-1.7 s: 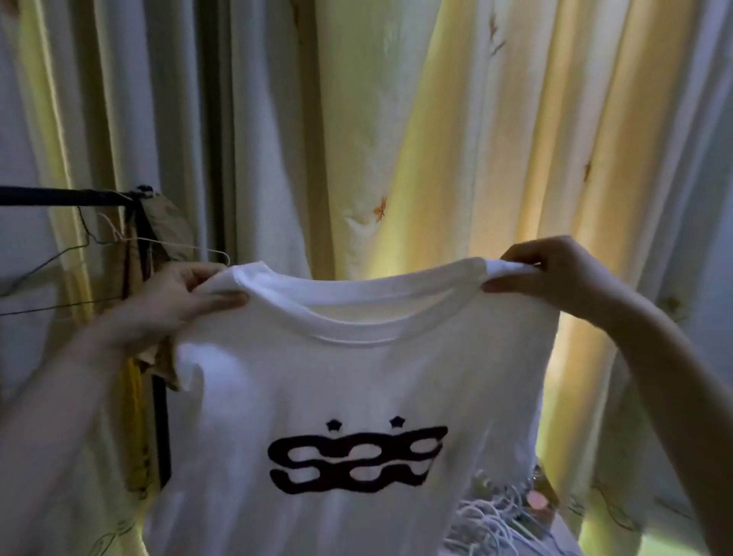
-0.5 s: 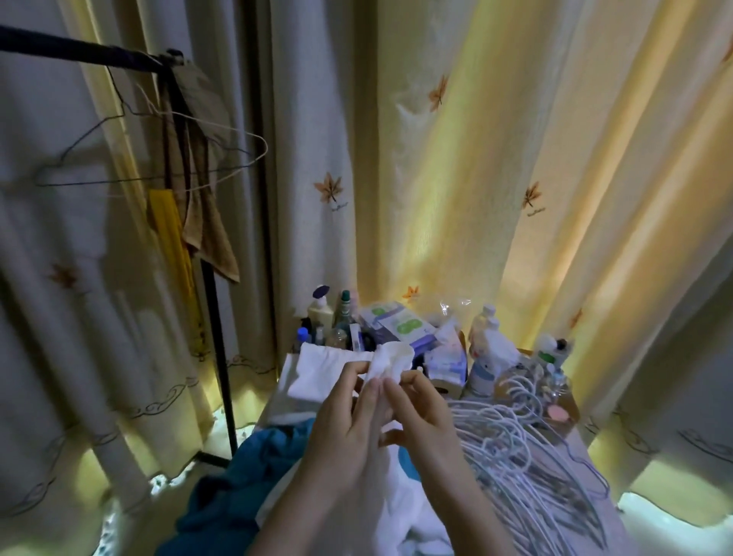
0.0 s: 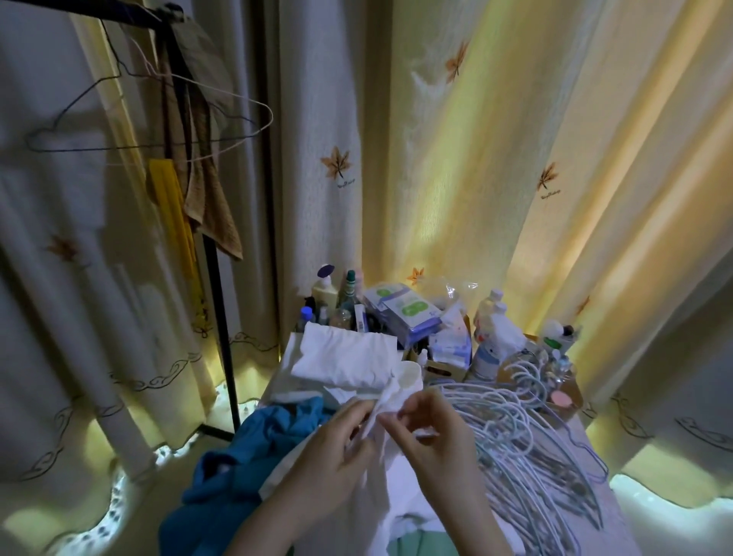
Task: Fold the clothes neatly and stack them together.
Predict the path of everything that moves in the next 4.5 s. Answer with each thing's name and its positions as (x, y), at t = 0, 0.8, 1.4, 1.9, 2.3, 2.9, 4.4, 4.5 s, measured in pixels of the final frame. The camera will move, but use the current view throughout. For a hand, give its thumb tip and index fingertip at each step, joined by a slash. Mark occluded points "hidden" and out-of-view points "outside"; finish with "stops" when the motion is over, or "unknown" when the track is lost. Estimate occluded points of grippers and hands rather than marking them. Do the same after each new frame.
white T-shirt with black logo: (364, 499) (365, 472) (455, 250) (489, 257) (514, 296) (484, 328) hidden (432, 315)
left hand: (382, 430)/(400, 408) (362, 420)/(365, 413) (403, 285)/(398, 279) (305, 137)/(299, 162) (419, 258)/(421, 217) (422, 275)/(424, 271) unknown
right hand: (380, 417)/(401, 412) (386, 382)/(404, 381) (495, 19)/(533, 3) (582, 7)/(619, 29) (517, 97)/(538, 93) (493, 154)/(516, 148) unknown

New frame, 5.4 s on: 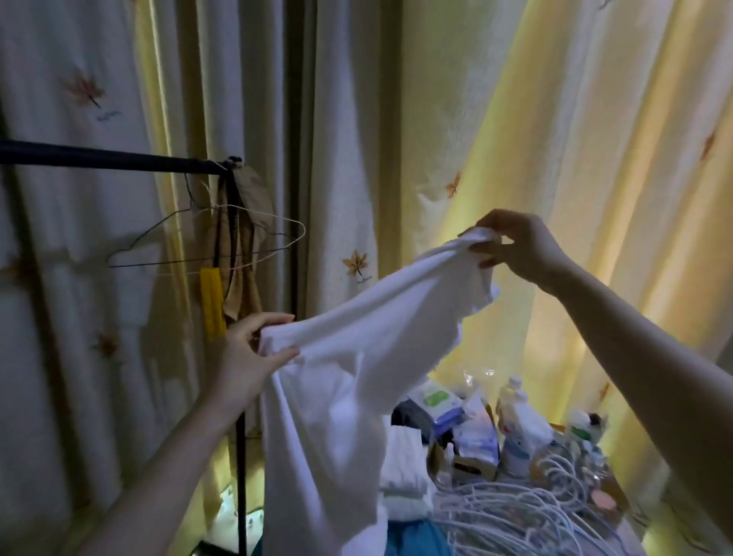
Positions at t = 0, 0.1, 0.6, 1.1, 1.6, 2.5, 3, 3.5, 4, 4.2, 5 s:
white T-shirt with black logo: (349, 384) (305, 364) (353, 451) outside outside outside outside outside outside outside outside
left hand: (301, 353)/(295, 318) (265, 324)/(255, 286) (370, 500)/(369, 470) outside outside (321, 512)/(347, 536) (324, 537)/(322, 527) outside (316, 539)/(313, 532) (308, 555)/outside outside
right hand: (476, 251)/(473, 239) (450, 232)/(453, 211) (497, 320)/(487, 296) (648, 529)/(626, 509) outside (402, 524)/(377, 518) outside outside outside outside outside

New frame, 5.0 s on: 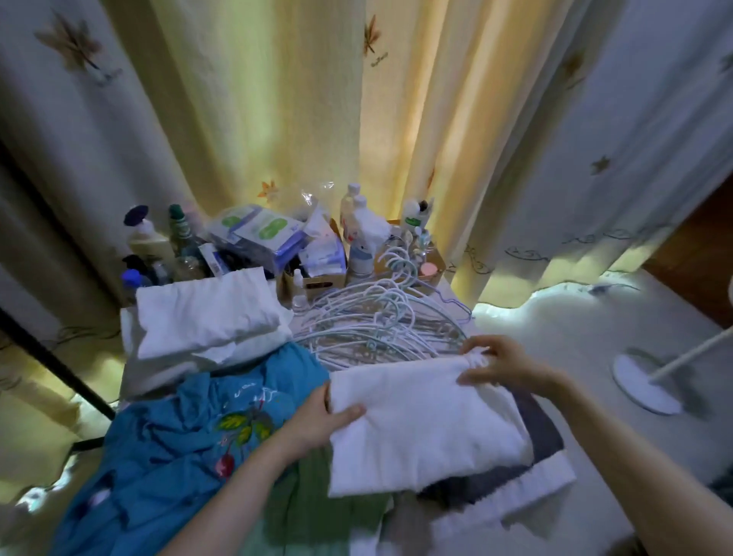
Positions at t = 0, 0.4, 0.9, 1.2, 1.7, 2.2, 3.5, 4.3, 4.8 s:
white T-shirt with black logo: (424, 424) (496, 445) (469, 441) stops
blue T-shirt with cherry print: (183, 453) (183, 453) (179, 472) (181, 467) (239, 495) (251, 495) (235, 377) (257, 456) (239, 463)
left hand: (365, 410)/(357, 391) (438, 461)/(412, 421) (213, 443)/(213, 427) (187, 477)/(179, 453) (162, 486)/(118, 462) (254, 461)/(225, 479) (62, 234)/(86, 245) (211, 367)/(224, 332) (213, 386)/(228, 368)
right hand: (458, 382)/(460, 362) (496, 422)/(496, 386) (340, 420)/(335, 410) (263, 444)/(269, 418) (370, 475)/(377, 468) (308, 477)/(310, 460) (357, 209)/(364, 223) (231, 333)/(211, 360) (203, 388)/(215, 311)

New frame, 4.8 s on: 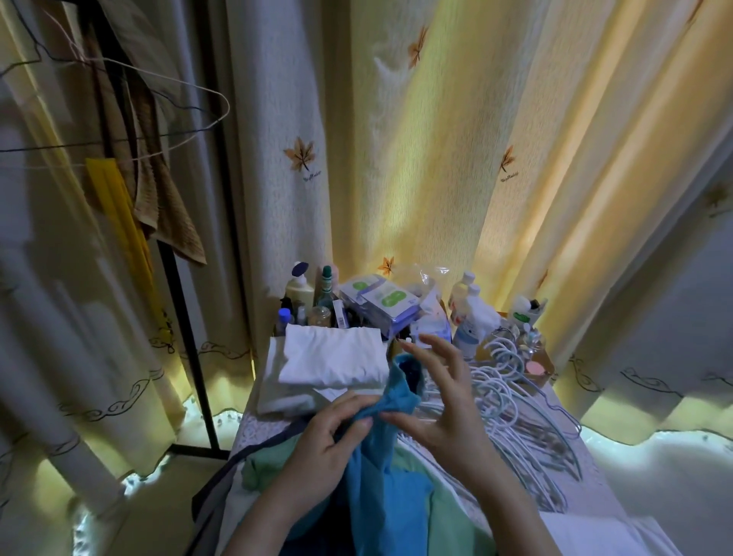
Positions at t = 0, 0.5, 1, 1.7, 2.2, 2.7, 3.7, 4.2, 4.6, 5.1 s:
blue T-shirt with cherry print: (384, 487) (394, 382) (412, 337) (455, 343) (460, 267) (490, 296) (480, 270) (441, 294) (424, 319) (419, 350)
left hand: (371, 415)/(391, 403) (362, 350)/(351, 334) (399, 254)/(410, 273) (417, 341)/(429, 338) (374, 202)/(380, 197) (443, 379)/(435, 362) (241, 207)/(211, 216) (186, 266)/(202, 224) unknown
right hand: (379, 411)/(390, 355) (420, 231)/(453, 241) (438, 150)/(476, 153) (498, 167)/(526, 164) (578, 41)/(626, 48) (530, 88)/(574, 85) (605, 15)/(649, 26) (553, 37)/(576, 47) (542, 97)/(565, 108) (563, 176)/(571, 169)

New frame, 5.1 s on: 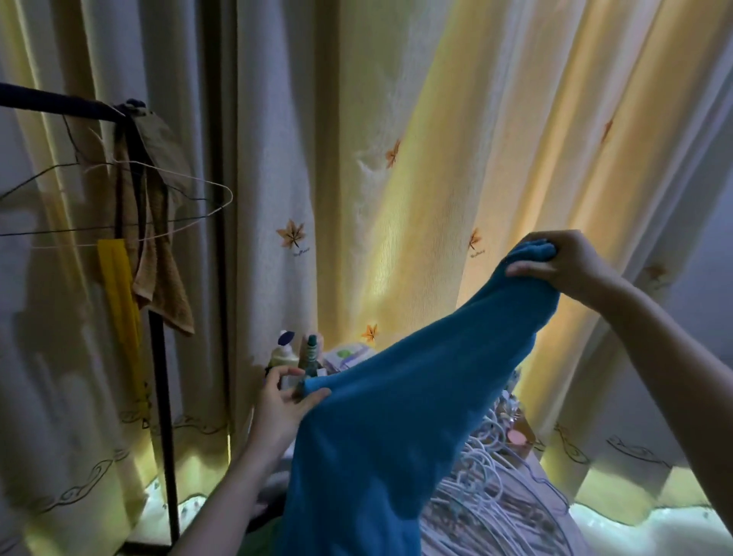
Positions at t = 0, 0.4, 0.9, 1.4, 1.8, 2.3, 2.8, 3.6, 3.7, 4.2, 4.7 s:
blue T-shirt with cherry print: (395, 418) (348, 361) (246, 338) (183, 403) (325, 423) outside outside outside outside outside outside
left hand: (327, 397)/(304, 377) (273, 326)/(270, 295) (158, 296)/(150, 279) (102, 398)/(90, 388) (310, 511)/(299, 491) outside (327, 553)/outside (307, 509)/(302, 487) (291, 533)/(276, 502) (311, 502)/(330, 523) (282, 510)/(281, 511)
right hand: (504, 268)/(509, 263) (500, 229)/(505, 218) (412, 186)/(400, 176) (324, 213)/(299, 206) (424, 260)/(415, 257) (626, 474)/(617, 472) (394, 483)/(373, 487) outside outside (317, 552)/(351, 513) outside

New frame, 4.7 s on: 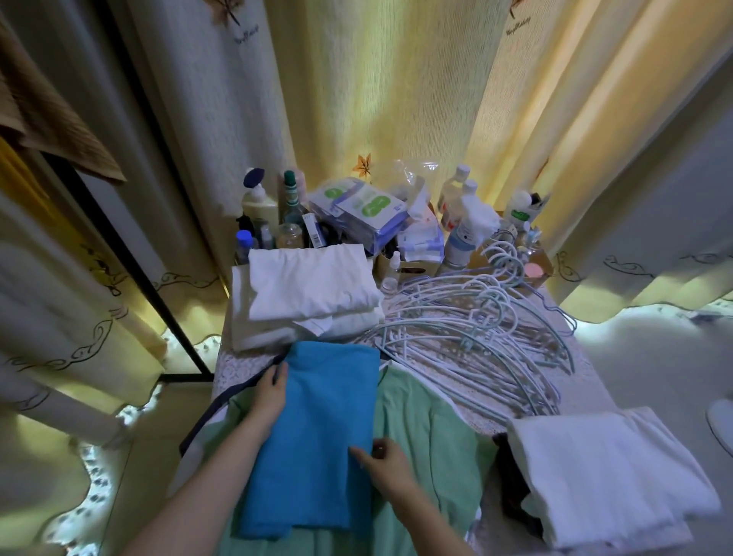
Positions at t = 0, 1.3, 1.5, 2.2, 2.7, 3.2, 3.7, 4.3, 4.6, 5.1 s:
blue T-shirt with cherry print: (315, 441) (683, 501) (656, 490) (626, 494) stops
green T-shirt: (412, 464) (412, 464) (412, 464) (354, 474) (343, 487) outside outside hidden hidden hidden
left hand: (289, 363)/(288, 361) (552, 485)/(516, 432) (501, 461)/(491, 437) (271, 398)/(272, 373) (277, 390)/(271, 388) (326, 434)/(329, 433) (323, 468)/(330, 443) (283, 465)/(300, 472) (299, 384)/(308, 351) (231, 177)/(240, 157)
right hand: (348, 451)/(363, 453) (654, 443)/(649, 408) (605, 396)/(603, 375) (406, 381)/(407, 371) (394, 410)/(409, 412) (328, 428)/(342, 441) (328, 456)/(338, 458) (333, 398)/(345, 398) (325, 274)/(334, 270) outside

